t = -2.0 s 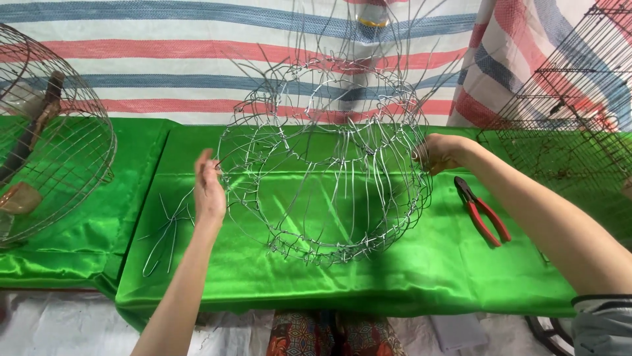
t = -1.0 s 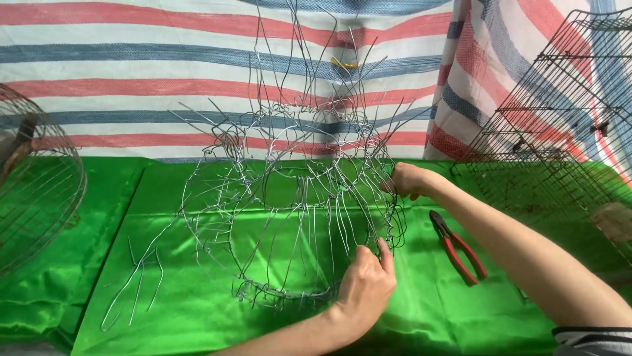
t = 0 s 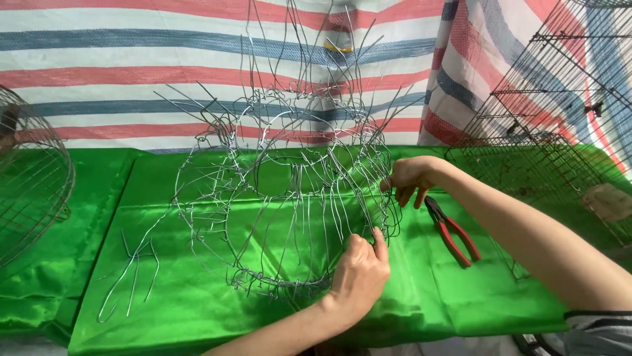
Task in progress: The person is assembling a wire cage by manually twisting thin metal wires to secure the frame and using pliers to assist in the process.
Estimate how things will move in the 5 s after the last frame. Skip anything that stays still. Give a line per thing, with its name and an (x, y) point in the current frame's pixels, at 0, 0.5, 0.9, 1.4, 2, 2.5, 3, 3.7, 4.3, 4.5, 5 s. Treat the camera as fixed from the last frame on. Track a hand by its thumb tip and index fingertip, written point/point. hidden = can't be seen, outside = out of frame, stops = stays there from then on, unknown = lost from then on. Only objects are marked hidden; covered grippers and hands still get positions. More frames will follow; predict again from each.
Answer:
silver wire cage frame: (294, 190) (301, 192) (291, 197) (291, 197) (291, 195) (284, 191) stops
left hand: (371, 254)/(378, 229) (374, 256)/(380, 234) (396, 319)/(397, 291) (177, 265)/(182, 251) (246, 191)/(246, 178) (243, 183)/(248, 173) (240, 166)/(241, 171) (244, 193)/(255, 183) (252, 171)/(256, 180) (253, 173)/(256, 179) (251, 160)/(257, 166)
right hand: (375, 186)/(392, 197) (399, 192)/(391, 198) (406, 176)/(400, 165) (391, 134)/(400, 112) (360, 165)/(352, 160) (265, 171)/(259, 159) (242, 169)/(254, 161) (241, 183)/(255, 180) (260, 170)/(261, 152) (260, 168)/(254, 154) (265, 159)/(258, 155)

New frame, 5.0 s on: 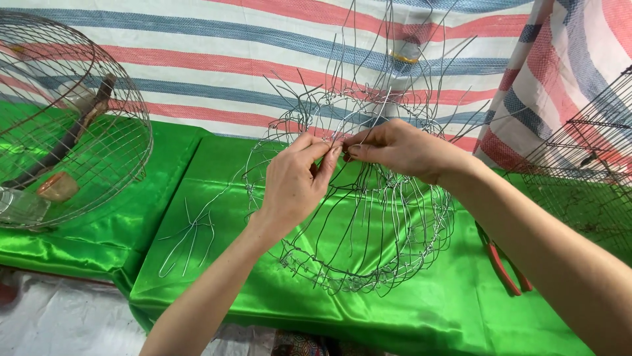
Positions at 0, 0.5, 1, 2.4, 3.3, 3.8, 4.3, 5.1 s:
silver wire cage frame: (352, 185) (349, 185) (350, 186) (376, 186) (378, 187) (373, 186) (367, 184) (372, 183)
left hand: (335, 151)/(336, 158) (334, 150)/(339, 153) (343, 140)/(330, 140) (359, 150)/(337, 149) (339, 163)/(350, 150) (344, 156)/(346, 153) (345, 152)/(352, 155) (338, 141)/(339, 139)
right hand: (347, 152)/(337, 148) (351, 147)/(352, 139) (347, 149)/(349, 137) (328, 138)/(334, 145) (354, 144)/(366, 144) (343, 137)/(348, 145) (339, 131)/(342, 139) (361, 150)/(367, 141)

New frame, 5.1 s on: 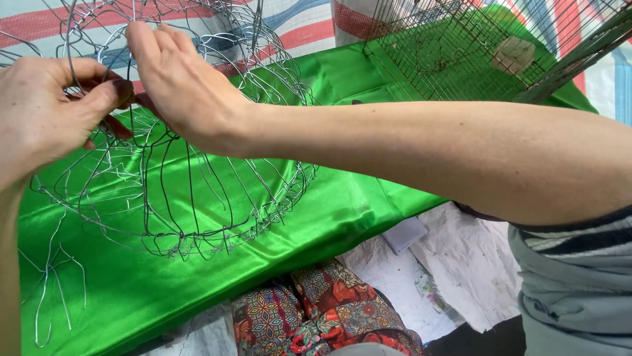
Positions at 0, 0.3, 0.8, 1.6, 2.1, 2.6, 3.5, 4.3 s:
silver wire cage frame: (188, 121) (188, 122) (203, 129) (186, 123) (182, 125) (181, 127) (185, 126) (186, 131)
left hand: (120, 84)/(123, 81) (123, 78)/(133, 94) (116, 92)/(134, 85) (130, 89)/(133, 99) (116, 84)/(129, 101) (120, 82)/(132, 97) (128, 77)/(130, 96) (116, 105)/(138, 96)
right hand: (152, 84)/(144, 68) (146, 83)/(137, 68) (148, 88)/(150, 87) (138, 41)/(172, 63) (166, 57)/(136, 33) (133, 53)/(134, 37) (165, 66)/(167, 80) (168, 85)/(160, 98)

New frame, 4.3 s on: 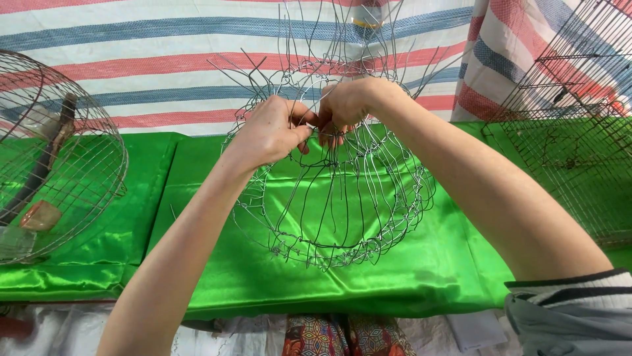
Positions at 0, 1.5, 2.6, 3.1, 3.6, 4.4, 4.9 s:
left hand: (304, 133)/(318, 130) (302, 128)/(310, 133) (308, 144)/(305, 115) (300, 177)/(318, 175) (304, 175)/(314, 171) (306, 175)/(312, 164) (288, 162)/(312, 155)
right hand: (328, 126)/(318, 132) (301, 145)/(320, 136) (304, 144)/(320, 147) (304, 140)/(320, 148) (302, 139)/(317, 149) (305, 134)/(315, 150) (305, 128)/(313, 138)

